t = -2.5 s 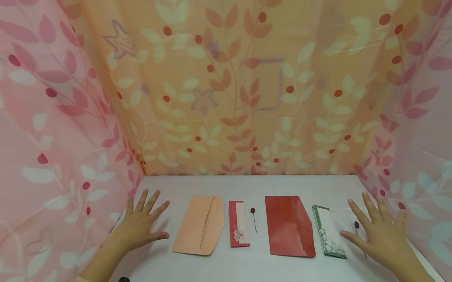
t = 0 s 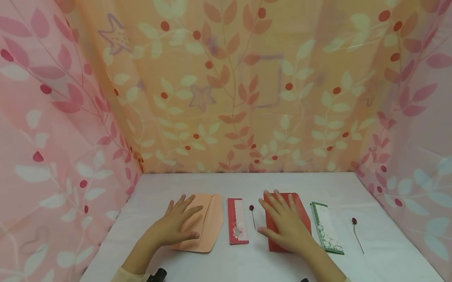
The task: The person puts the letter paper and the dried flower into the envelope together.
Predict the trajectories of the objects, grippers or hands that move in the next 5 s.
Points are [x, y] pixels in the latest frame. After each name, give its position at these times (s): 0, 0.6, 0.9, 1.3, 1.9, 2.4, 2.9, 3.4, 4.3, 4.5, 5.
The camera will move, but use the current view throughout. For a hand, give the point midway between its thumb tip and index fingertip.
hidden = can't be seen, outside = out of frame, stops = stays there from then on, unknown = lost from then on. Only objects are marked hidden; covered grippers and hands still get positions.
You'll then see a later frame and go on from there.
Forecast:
right hand: [258, 216] [237, 217] [227, 217] [218, 220] [212, 225] [209, 229] [210, 233] [211, 233] [211, 233] [211, 233] [224, 221]

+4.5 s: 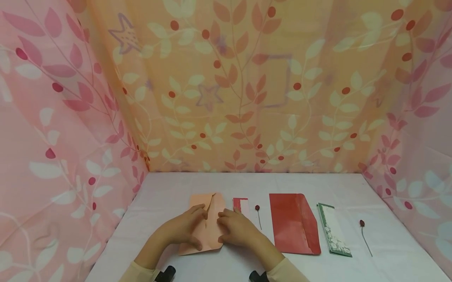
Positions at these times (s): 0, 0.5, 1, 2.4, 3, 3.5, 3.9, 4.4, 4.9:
right hand: [217, 232] [231, 221] [245, 222] [249, 229] [249, 228] [248, 226] [248, 225] [247, 220] [242, 221]

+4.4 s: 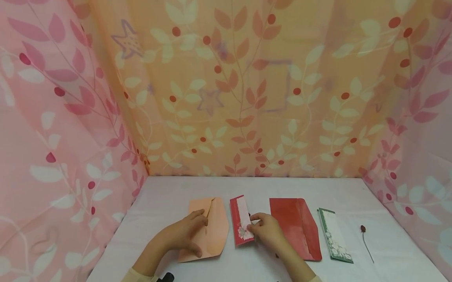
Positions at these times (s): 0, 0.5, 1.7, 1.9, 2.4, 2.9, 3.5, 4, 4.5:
red and pink folded letter paper: [242, 221] [236, 221] [219, 224] [216, 223] [214, 224] [213, 224] [213, 223] [211, 225] [209, 226]
right hand: [247, 225] [242, 226] [225, 227] [221, 228] [219, 228] [219, 225] [216, 218] [213, 219] [209, 222]

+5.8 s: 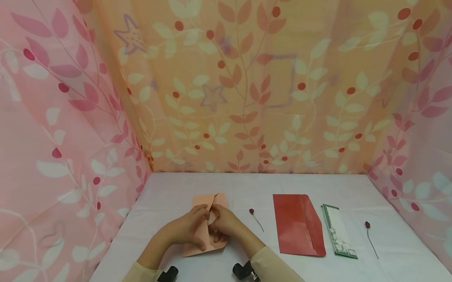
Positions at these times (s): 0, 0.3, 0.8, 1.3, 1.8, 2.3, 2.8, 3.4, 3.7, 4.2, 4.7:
right hand: [207, 219] [209, 219] [214, 221] [215, 229] [219, 237] [228, 228] [246, 215] [255, 219] stops

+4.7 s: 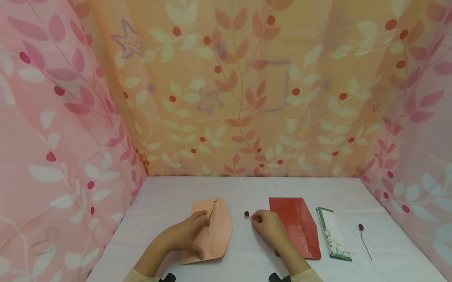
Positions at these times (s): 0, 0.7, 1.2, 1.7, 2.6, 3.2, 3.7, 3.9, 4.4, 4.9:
dried red flower with stem: [252, 220] [252, 215] [248, 215] [241, 215] [221, 221] [213, 223] hidden hidden hidden hidden
right hand: [252, 222] [251, 217] [248, 218] [240, 219] [220, 227] [211, 226] [204, 228] [204, 229] [206, 233] [203, 233]

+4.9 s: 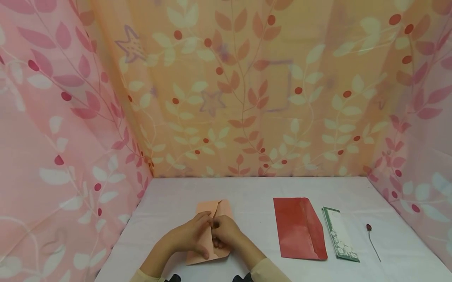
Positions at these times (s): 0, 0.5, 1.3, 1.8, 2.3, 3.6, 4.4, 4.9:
left hand: [209, 242] [210, 243] [210, 247] [212, 246] [213, 243] [244, 239] [279, 239] [290, 232]
right hand: [207, 234] [211, 238] [221, 240] [231, 239] [243, 239] [283, 230] [307, 227] [313, 226]

